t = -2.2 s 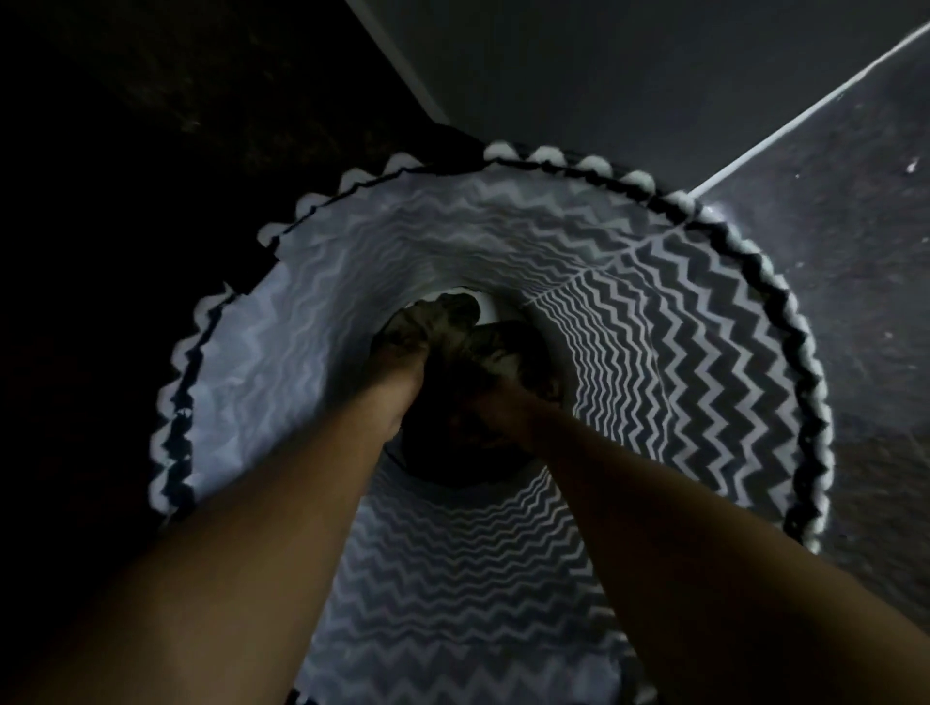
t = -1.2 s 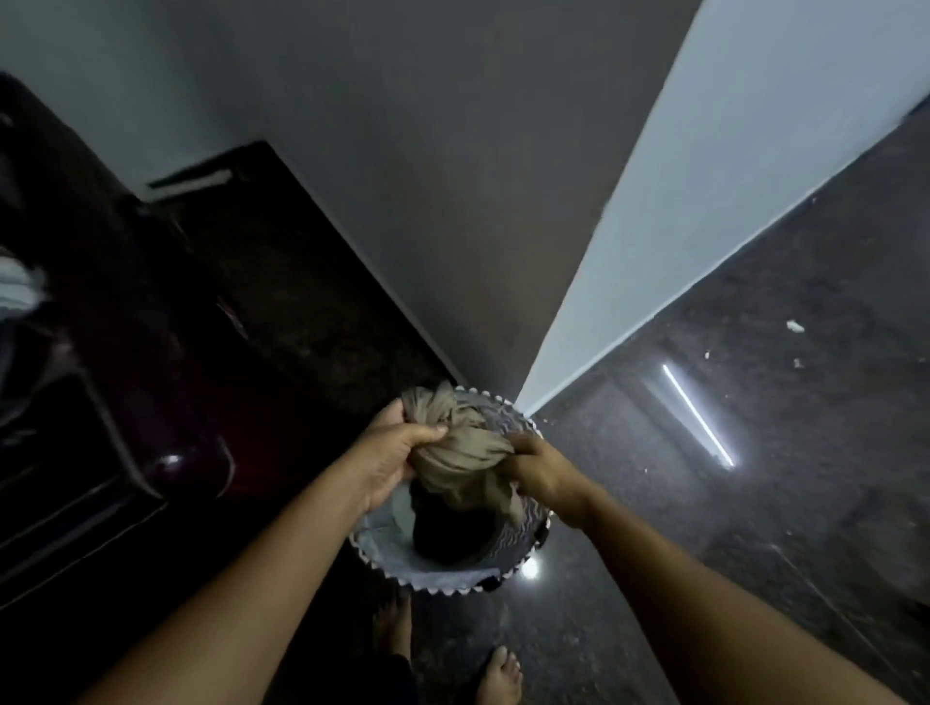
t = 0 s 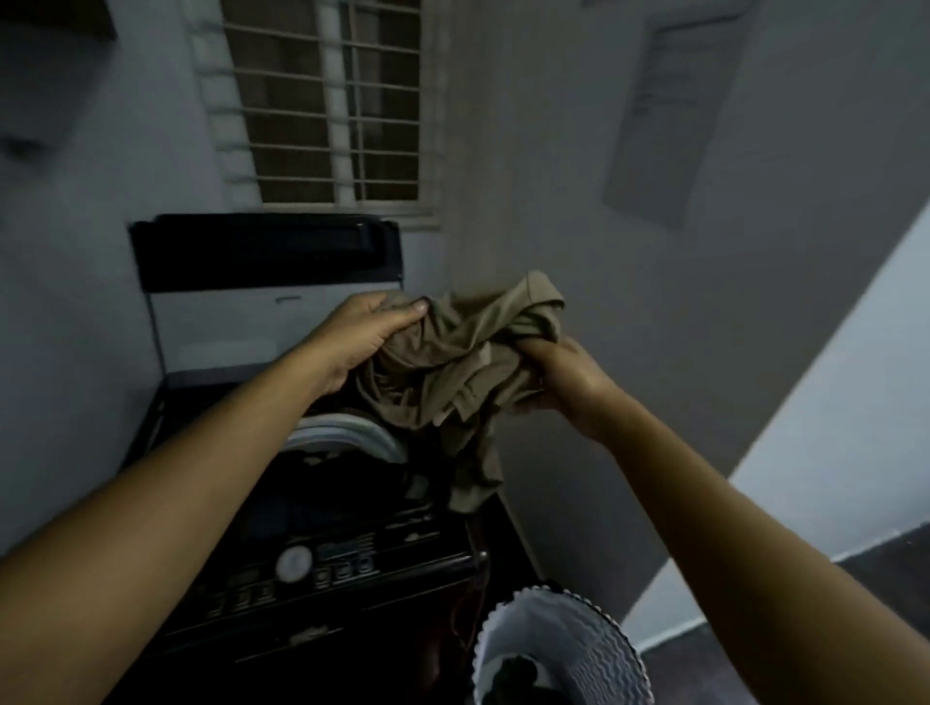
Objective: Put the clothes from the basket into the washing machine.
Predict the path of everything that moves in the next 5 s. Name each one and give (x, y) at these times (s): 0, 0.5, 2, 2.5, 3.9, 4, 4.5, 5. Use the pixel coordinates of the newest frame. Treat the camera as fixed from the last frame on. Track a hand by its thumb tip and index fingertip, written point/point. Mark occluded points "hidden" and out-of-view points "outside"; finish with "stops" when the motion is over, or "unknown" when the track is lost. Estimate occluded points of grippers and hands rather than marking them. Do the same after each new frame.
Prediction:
khaki brown garment: (458, 371) (339, 396) (288, 473) stops
dark green printed t-shirt: (516, 683) (516, 683) (516, 683) (516, 683) (529, 702) (532, 696) (556, 673) (629, 656)
left hand: (426, 306)/(422, 325) (228, 332)/(233, 328) (565, 405)/(569, 402) (629, 537)/(629, 535) (514, 674)/(509, 693) (515, 674)/(509, 690) (538, 661)/(534, 698) (597, 631)/(609, 631)
right hand: (517, 338)/(501, 344) (341, 309)/(336, 294) (633, 437)/(622, 434) (698, 581)/(687, 582) outside outside (563, 667)/(564, 671) (631, 632)/(639, 645)

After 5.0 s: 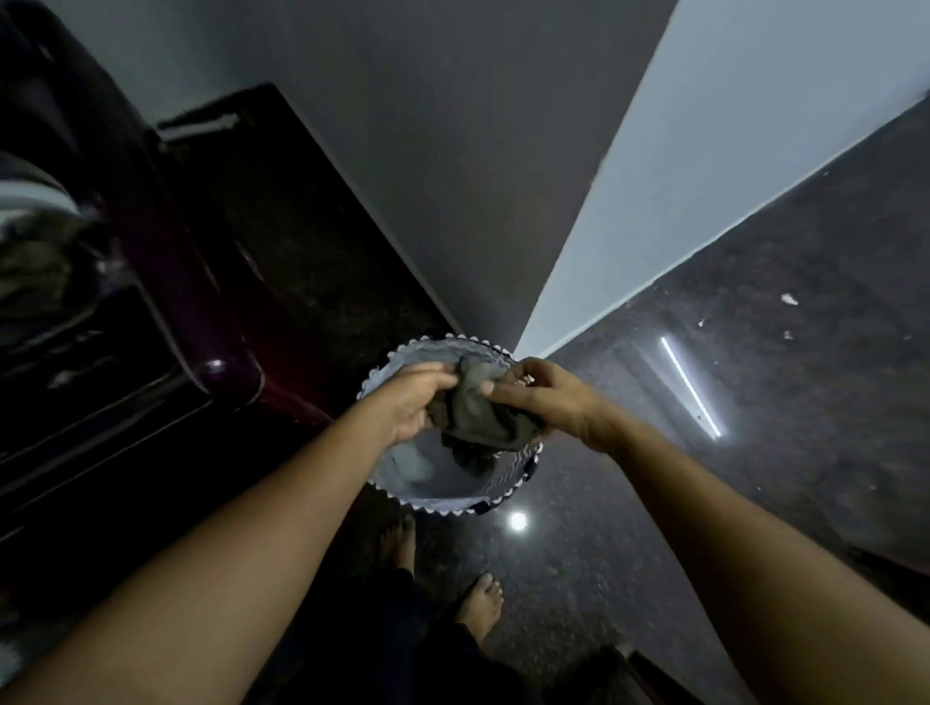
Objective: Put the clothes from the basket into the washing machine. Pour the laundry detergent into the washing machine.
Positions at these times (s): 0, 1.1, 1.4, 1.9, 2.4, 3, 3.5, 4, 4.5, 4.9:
dark green printed t-shirt: (482, 414) hidden hidden outside outside outside outside outside outside outside
left hand: (458, 386)/(474, 381) outside unknown

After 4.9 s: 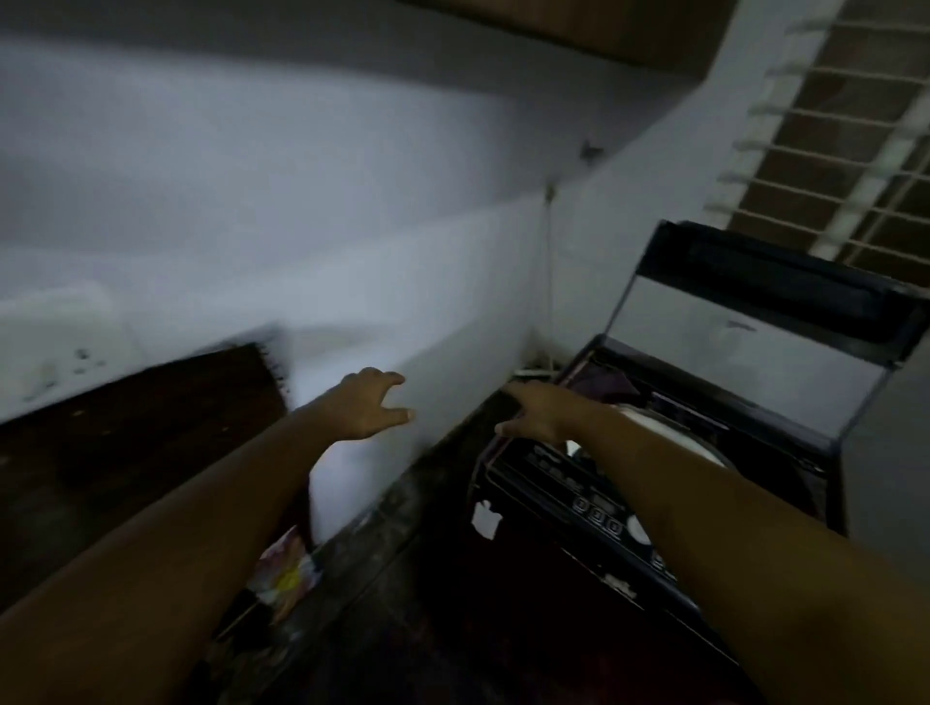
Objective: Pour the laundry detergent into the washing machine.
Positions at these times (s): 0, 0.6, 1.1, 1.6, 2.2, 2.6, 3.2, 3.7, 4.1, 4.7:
colorful Ghadi detergent packet: (285, 574) (285, 574) (285, 574) (277, 578) (283, 594) (308, 597) (414, 524) (611, 354) (819, 406) (911, 497)
left hand: (417, 416)/(399, 381) (207, 575)/(184, 548) (243, 586)/(233, 578) (250, 583)/(246, 572) (264, 589)/(246, 577) (289, 582)/(281, 571) (424, 481)/(398, 504) (719, 306)/(676, 307) outside (929, 413)/(906, 413)
right hand: (496, 431)/(505, 387) (322, 537)/(322, 486) (303, 571)/(296, 542) (275, 580)/(260, 536) (279, 565)/(282, 567) (304, 565)/(307, 572) (426, 478)/(427, 477) (684, 414)/(705, 403) outside/(863, 448) outside

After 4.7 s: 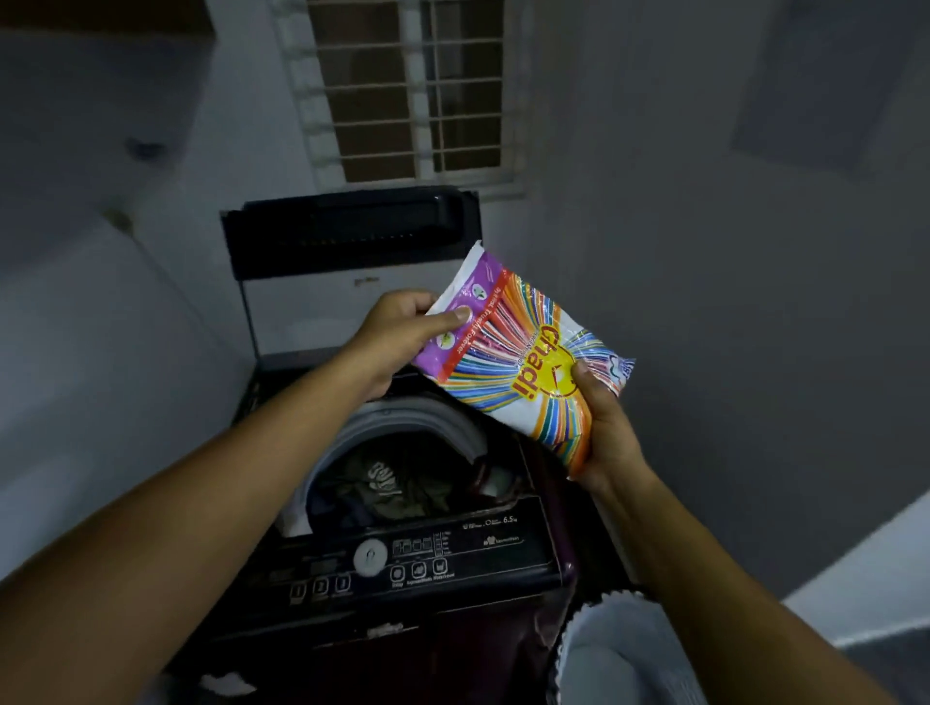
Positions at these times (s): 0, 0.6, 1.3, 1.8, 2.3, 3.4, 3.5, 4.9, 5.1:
colorful Ghadi detergent packet: (526, 360) (594, 428) (599, 438) (597, 431) (599, 425) (592, 410) stops
left hand: (467, 316)/(462, 319) (527, 399)/(532, 397) (532, 411)/(534, 413) (529, 406)/(532, 409) (531, 399)/(535, 401) (527, 392)/(531, 392) stops
right hand: (570, 369)/(546, 368) (635, 431)/(651, 430) (635, 429)/(650, 426) (632, 420)/(649, 419) (640, 414)/(655, 413) (631, 394)/(641, 386) (631, 393)/(639, 383) (631, 386)/(633, 375) (629, 383)/(634, 375)

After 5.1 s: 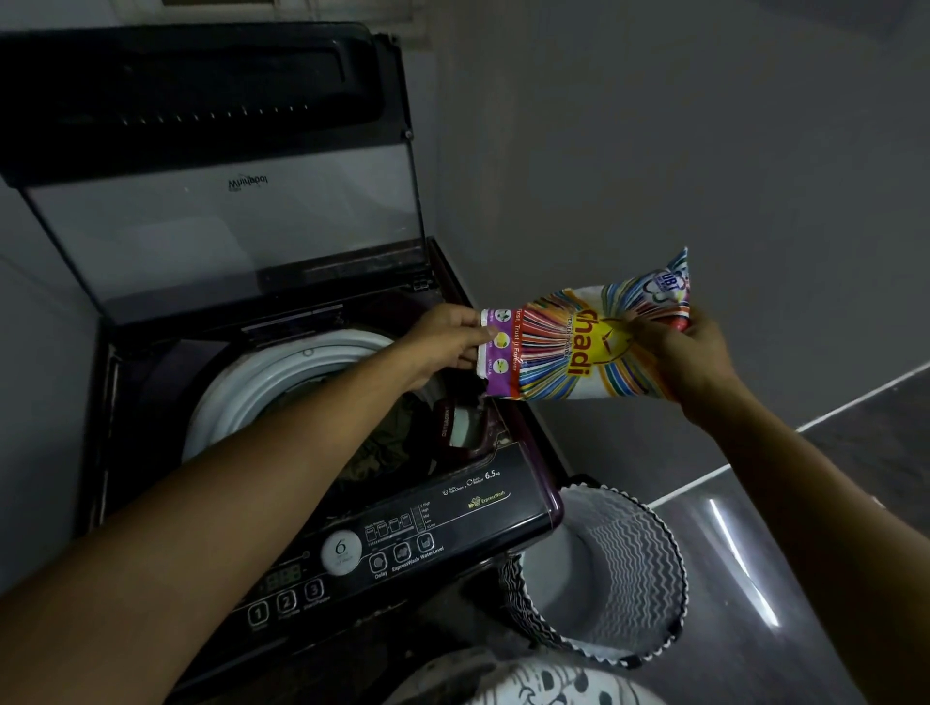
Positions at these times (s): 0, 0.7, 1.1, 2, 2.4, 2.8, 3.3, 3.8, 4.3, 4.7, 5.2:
colorful Ghadi detergent packet: (581, 343) (580, 341) (584, 341) (582, 340) (580, 338) (582, 338) (578, 338) (575, 341) (564, 353) (558, 362) (553, 369)
left hand: (496, 330)/(499, 328) (496, 328)/(498, 326) (499, 328)/(502, 327) (498, 326)/(501, 324) (497, 325)/(501, 324) (498, 326)/(501, 325) (493, 327)/(496, 325) (492, 332)/(494, 331) (485, 343)/(487, 342) (481, 355)/(486, 354) (478, 359)/(480, 360)
right hand: (627, 317)/(631, 307) (626, 317)/(632, 304) (631, 319)/(632, 305) (631, 316)/(630, 304) (631, 313)/(630, 299) (632, 312)/(630, 298) (627, 312)/(627, 298) (624, 318)/(619, 304) (610, 325)/(606, 315) (600, 336)/(598, 323) (595, 341)/(593, 328)

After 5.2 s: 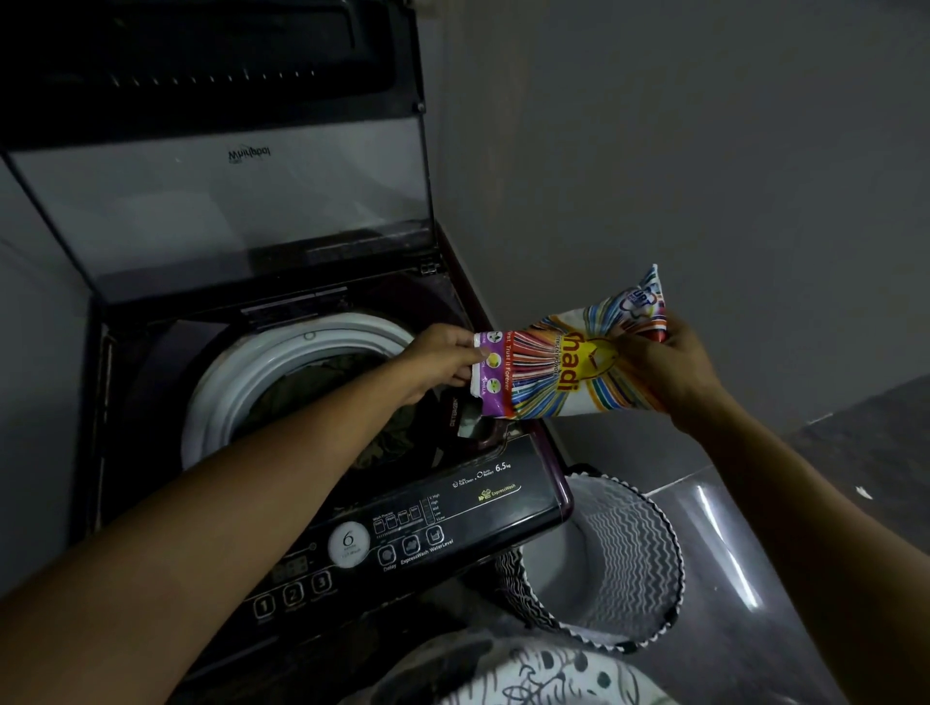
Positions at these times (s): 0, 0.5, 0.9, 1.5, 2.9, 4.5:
colorful Ghadi detergent packet: (568, 360) (571, 356) (578, 359) (601, 363) (365, 270) outside
left hand: (490, 348)/(491, 349) (490, 347)/(492, 347) (499, 345)/(500, 344) (528, 321)/(531, 324) (383, 379)/(347, 340) outside
right hand: (614, 334)/(613, 320) (617, 331)/(616, 319) (626, 336)/(625, 324) (650, 359)/(643, 351) (420, 269)/(316, 310) outside

